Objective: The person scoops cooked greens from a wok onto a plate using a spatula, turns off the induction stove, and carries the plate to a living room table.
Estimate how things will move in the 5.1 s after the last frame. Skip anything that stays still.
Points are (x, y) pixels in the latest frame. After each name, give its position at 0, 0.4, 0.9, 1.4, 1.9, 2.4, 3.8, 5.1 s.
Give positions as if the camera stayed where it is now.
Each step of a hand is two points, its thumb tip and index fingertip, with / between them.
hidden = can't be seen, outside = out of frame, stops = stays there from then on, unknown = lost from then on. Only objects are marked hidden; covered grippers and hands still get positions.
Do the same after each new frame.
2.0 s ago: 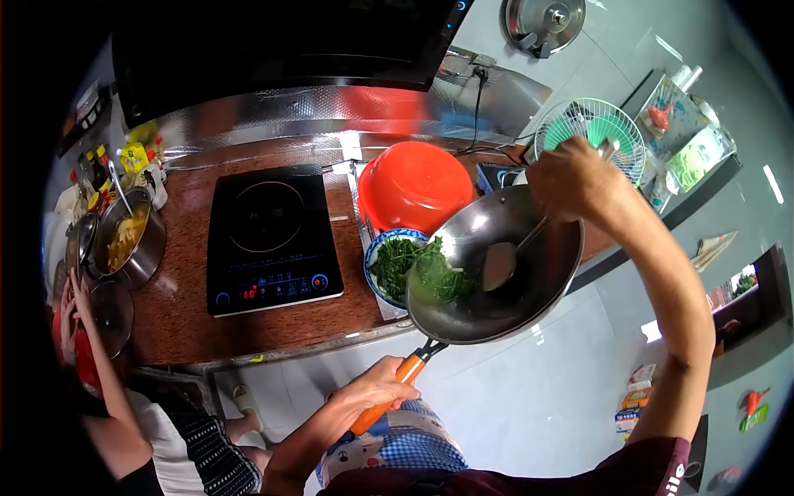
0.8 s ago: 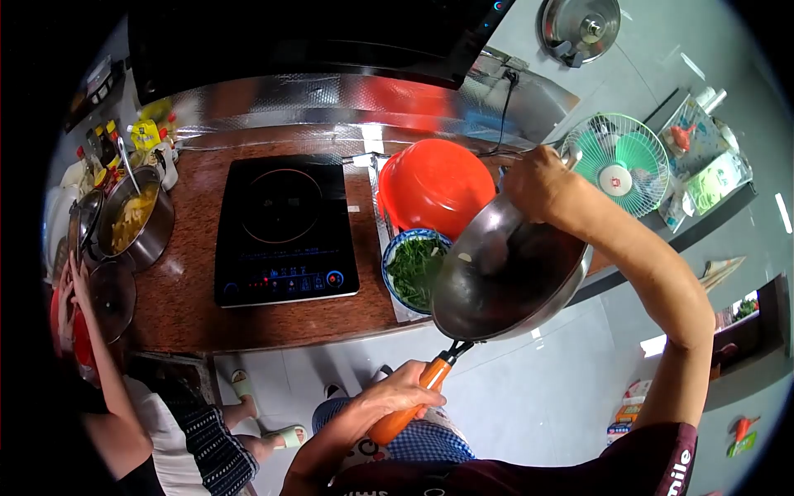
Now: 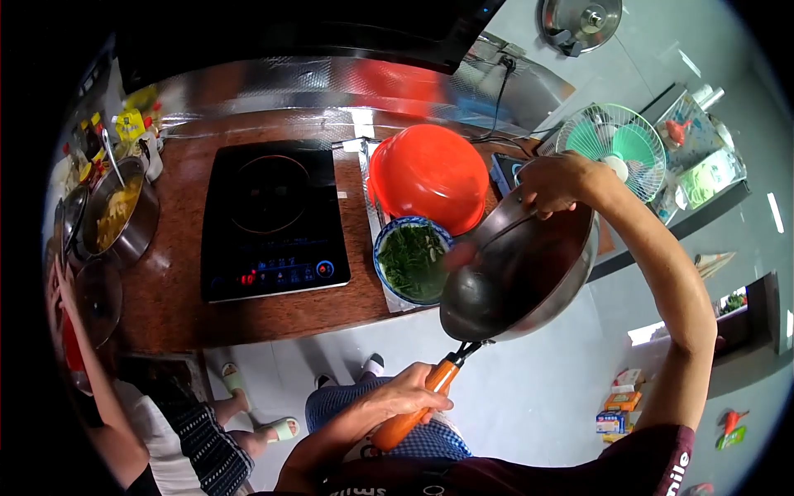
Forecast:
steel wok with orange handle: (519, 265) (520, 266) (505, 212) (469, 140) (466, 141) stops
long metal spatula: (496, 233) (504, 242) (574, 195) (540, 242) (513, 246) (494, 263) (492, 288) (493, 307)
left hand: (453, 406)/(443, 396) (453, 409)/(444, 398) (438, 332)/(431, 320) (431, 206)/(418, 209) (418, 182)/(399, 174) (370, 227)/(368, 232) (379, 315)/(384, 323) (388, 315)/(392, 323)
right hand: (547, 214)/(542, 210) (547, 220)/(545, 214) (636, 292)/(639, 265) (579, 304)/(581, 285) (563, 288)/(562, 272) (528, 302)/(530, 289) (530, 331)/(531, 315) (538, 348)/(539, 331)

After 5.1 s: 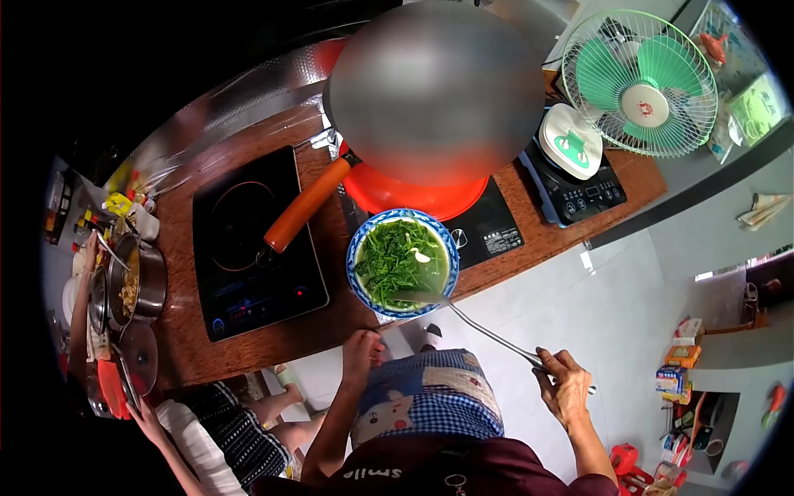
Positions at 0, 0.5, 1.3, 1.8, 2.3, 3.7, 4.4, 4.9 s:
long metal spatula: (478, 326) (460, 315) (498, 156) (428, 132) (443, 120) (443, 120) hidden hidden
blue and white patterned bowl: (402, 263) (402, 263) (402, 263) (402, 263) (402, 263) (527, 343) (633, 407) (678, 402)
left hand: (369, 334)/(378, 338) (362, 329)/(369, 330) (364, 306)/(360, 293) (315, 326)/(293, 298) (337, 313)/(335, 299) (488, 331)/(493, 313) (632, 374)/(631, 371) (686, 375)/(685, 375)
right hand: (540, 372)/(542, 352) (520, 365)/(520, 345) (531, 224)/(542, 208) (480, 156)/(485, 147) (490, 195)/(494, 187) (547, 378)/(542, 374) (631, 440)/(628, 436) (670, 426)/(668, 424)

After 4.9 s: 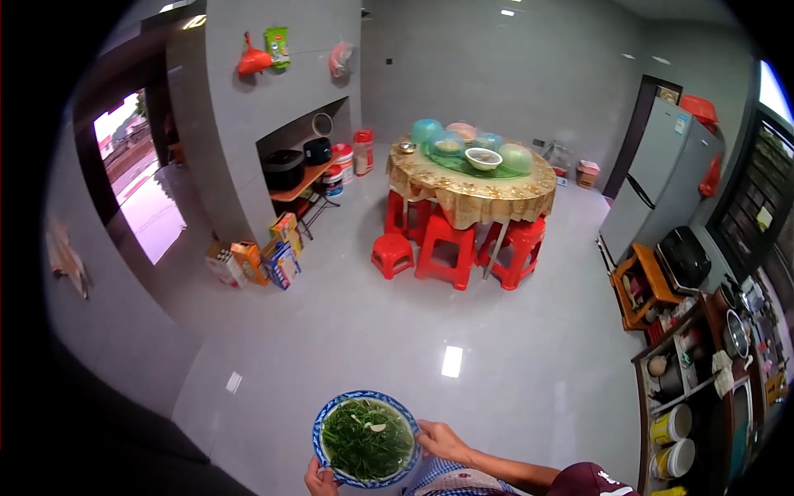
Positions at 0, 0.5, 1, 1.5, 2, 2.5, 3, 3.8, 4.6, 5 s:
blue and white patterned bowl: (367, 439) (343, 321) (319, 301) (273, 289) (281, 298) (284, 305) (284, 302) (265, 290) (147, 277) (116, 271)
left hand: (328, 468)/(321, 455) (313, 347)/(308, 335) (299, 335)/(293, 330) (251, 323)/(246, 315) (277, 332)/(267, 330) (275, 336)/(266, 333) (280, 336)/(271, 336) (258, 321)/(252, 320) (143, 300)/(141, 304) (109, 290)/(108, 292)
right hand: (419, 434)/(416, 437) (386, 313)/(382, 316) (354, 276)/(353, 282) (306, 266)/(305, 273) (304, 268)/(304, 272) (311, 282)/(312, 285) (307, 274)/(306, 277) (286, 263)/(288, 268) (156, 252)/(158, 256) (129, 252)/(130, 254)

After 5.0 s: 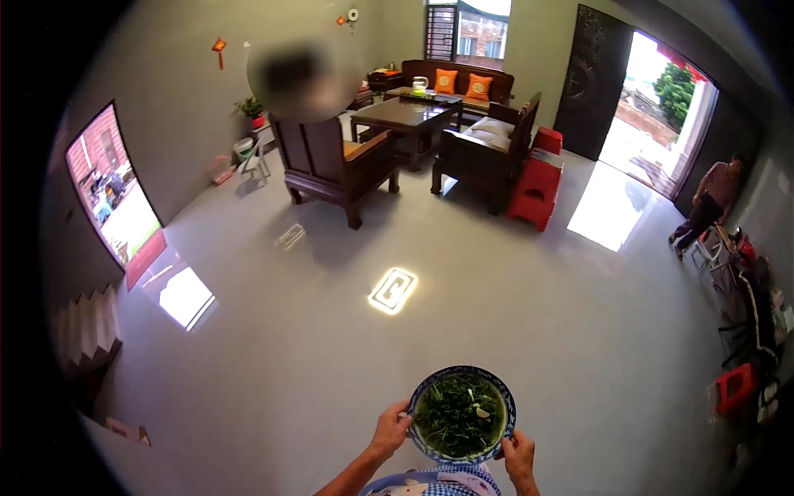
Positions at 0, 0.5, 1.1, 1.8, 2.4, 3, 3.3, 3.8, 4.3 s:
blue and white patterned bowl: (460, 414) (464, 283) (437, 187) (433, 137) (424, 117) (420, 106) (414, 108) (399, 115) (392, 113)
left hand: (411, 416)/(413, 402) (426, 291)/(428, 284) (411, 187)/(411, 185) (416, 139)/(415, 140) (410, 117)/(410, 117) (408, 106)/(409, 105) (403, 108)/(404, 109) (388, 115)/(389, 115) (382, 114)/(384, 114)
right hand: (503, 438)/(500, 438) (502, 296)/(501, 300) (463, 197)/(462, 200) (452, 138)/(451, 140) (438, 119)/(437, 120) (433, 108)/(432, 109) (425, 109)/(425, 110) (408, 115)/(407, 116) (401, 112)/(400, 113)

